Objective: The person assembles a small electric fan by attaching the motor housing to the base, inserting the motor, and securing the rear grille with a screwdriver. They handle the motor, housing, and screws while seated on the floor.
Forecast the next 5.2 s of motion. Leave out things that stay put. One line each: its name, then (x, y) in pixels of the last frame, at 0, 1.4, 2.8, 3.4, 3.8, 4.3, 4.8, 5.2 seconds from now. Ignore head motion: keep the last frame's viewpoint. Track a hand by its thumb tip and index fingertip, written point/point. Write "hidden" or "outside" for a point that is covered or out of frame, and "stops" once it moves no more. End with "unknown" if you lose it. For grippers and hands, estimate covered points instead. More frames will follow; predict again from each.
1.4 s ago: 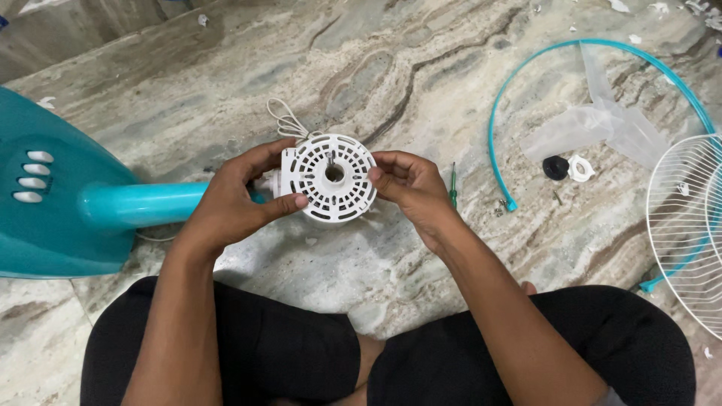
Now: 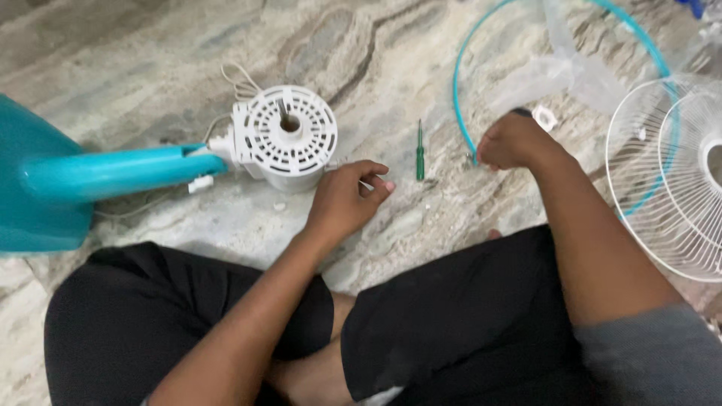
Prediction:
teal table fan body: (73, 178) (73, 178) (73, 178) (73, 178) (73, 178) (73, 178) (58, 177) (58, 178)
green screwdriver: (420, 155) hidden (393, 76) (356, 30) (318, 102) (319, 124) (330, 121) (329, 122)
small metal screw: (367, 185) (380, 167) (255, 106) (273, 97) (270, 104) (268, 114) (267, 127) (271, 117)
left hand: (391, 187)/(385, 171) (383, 180)/(378, 160) (258, 111)/(252, 100) (270, 108)/(269, 89) (266, 112)/(265, 94) (269, 121)/(265, 106) (266, 135)/(266, 120) (272, 133)/(269, 122)
right hand: (483, 152)/(484, 160) (388, 168)/(383, 163) (383, 99)/(387, 75) (319, 43)/(322, 41) (283, 114)/(283, 94) (299, 119)/(277, 110) (315, 119)/(293, 111) (315, 121)/(291, 111)

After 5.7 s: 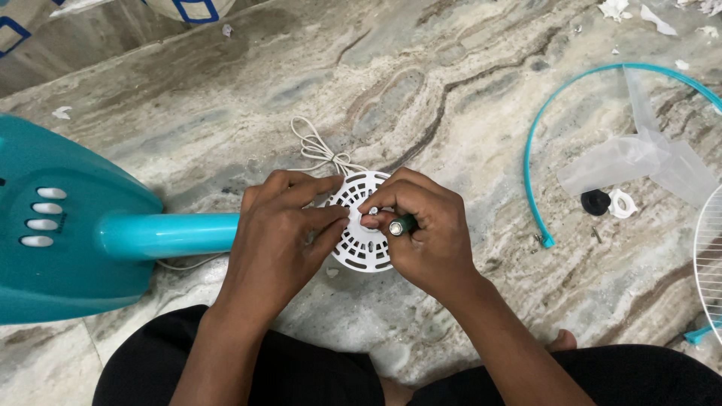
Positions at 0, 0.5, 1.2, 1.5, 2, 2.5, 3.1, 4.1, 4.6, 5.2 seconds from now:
left hand: (345, 233)/(347, 215) (339, 234)/(348, 218) (341, 229)/(342, 214) (345, 228)/(346, 212) (343, 235)/(348, 218) (339, 235)/(344, 220) (298, 227)/(320, 183) (363, 261)/(351, 167) (352, 232)/(356, 218) (340, 215)/(341, 203)
right hand: (386, 218)/(366, 212) (382, 219)/(367, 215) (391, 225)/(369, 214) (392, 224)/(368, 215) (392, 225)/(370, 216) (395, 228)/(367, 215) (394, 227)/(370, 217) (383, 216)/(377, 207) (369, 216)/(372, 208) (375, 216)/(371, 206)

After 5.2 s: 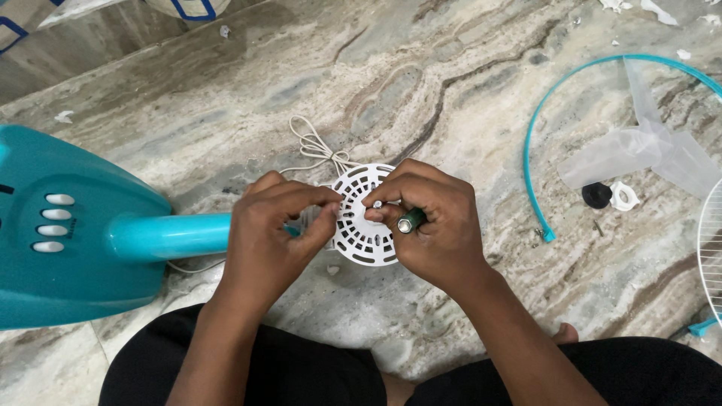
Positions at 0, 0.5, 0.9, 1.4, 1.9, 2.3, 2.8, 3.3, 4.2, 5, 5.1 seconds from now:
small metal screw: (341, 203) (351, 209) stops
left hand: (338, 212)/(338, 201) (346, 225)/(347, 207) (347, 227)/(349, 211) (347, 226)/(351, 211) (348, 230)/(349, 213) (347, 231)/(349, 217) (351, 226)/(351, 212) (350, 228)/(350, 214) (350, 223)/(338, 211) stops

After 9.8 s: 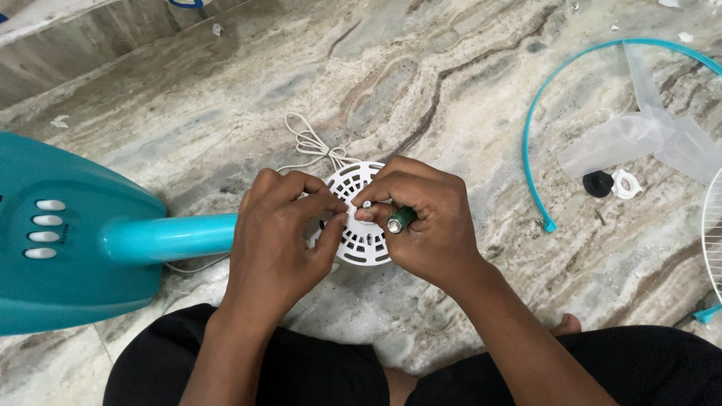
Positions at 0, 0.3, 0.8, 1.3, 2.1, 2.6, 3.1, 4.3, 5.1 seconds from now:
green screwdriver: (400, 220) (401, 220) (402, 220) (401, 219) (404, 220) (407, 209) (403, 208) (398, 210) (396, 168)
left hand: (342, 223)/(340, 208) (339, 224)/(337, 203) (342, 227)/(346, 204) (342, 228)/(346, 212) (347, 219)/(338, 206) (341, 205)/(346, 196) (344, 218)/(343, 206) (346, 221)/(341, 192) (327, 261)/(332, 181)
right hand: (366, 216)/(359, 203) (368, 215)/(359, 204) (365, 212)/(360, 202) (364, 214)/(362, 203) (369, 215)/(363, 203) (377, 205)/(366, 198) (382, 207)/(363, 196) (398, 213)/(360, 198) (354, 222)/(351, 140)

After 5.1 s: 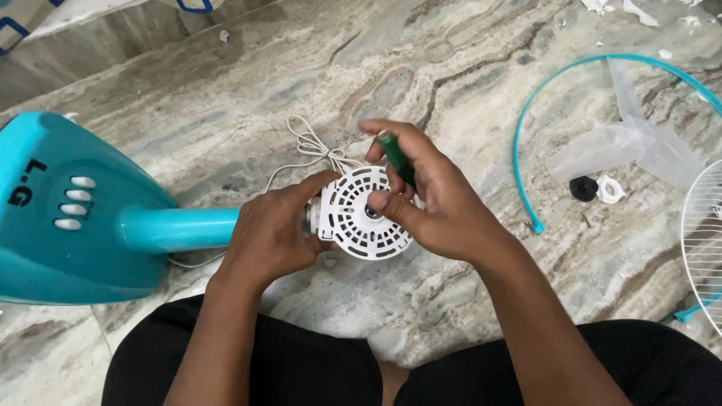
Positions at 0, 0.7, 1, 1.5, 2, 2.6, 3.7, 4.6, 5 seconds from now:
teal table fan body: (144, 229) (148, 240) (152, 251) stops
green screwdriver: (397, 160) (395, 194) (396, 192) (404, 160) (394, 163) (384, 177) (360, 192) (364, 186) (369, 187)
left hand: (329, 249)/(336, 174) (340, 258)/(334, 160) (337, 252)/(333, 168) (343, 251)/(331, 178) (344, 254)/(331, 182) (343, 256)/(337, 181) (345, 252)/(332, 184) (339, 248)/(335, 177) (339, 246)/(337, 180)
right hand: (357, 207)/(357, 133) (405, 202)/(379, 194) (402, 199)/(378, 193) (378, 193)/(370, 157) (383, 173)/(385, 150) (369, 190)/(370, 175) (340, 214)/(362, 182) (389, 192)/(355, 164) (359, 202)/(351, 163)

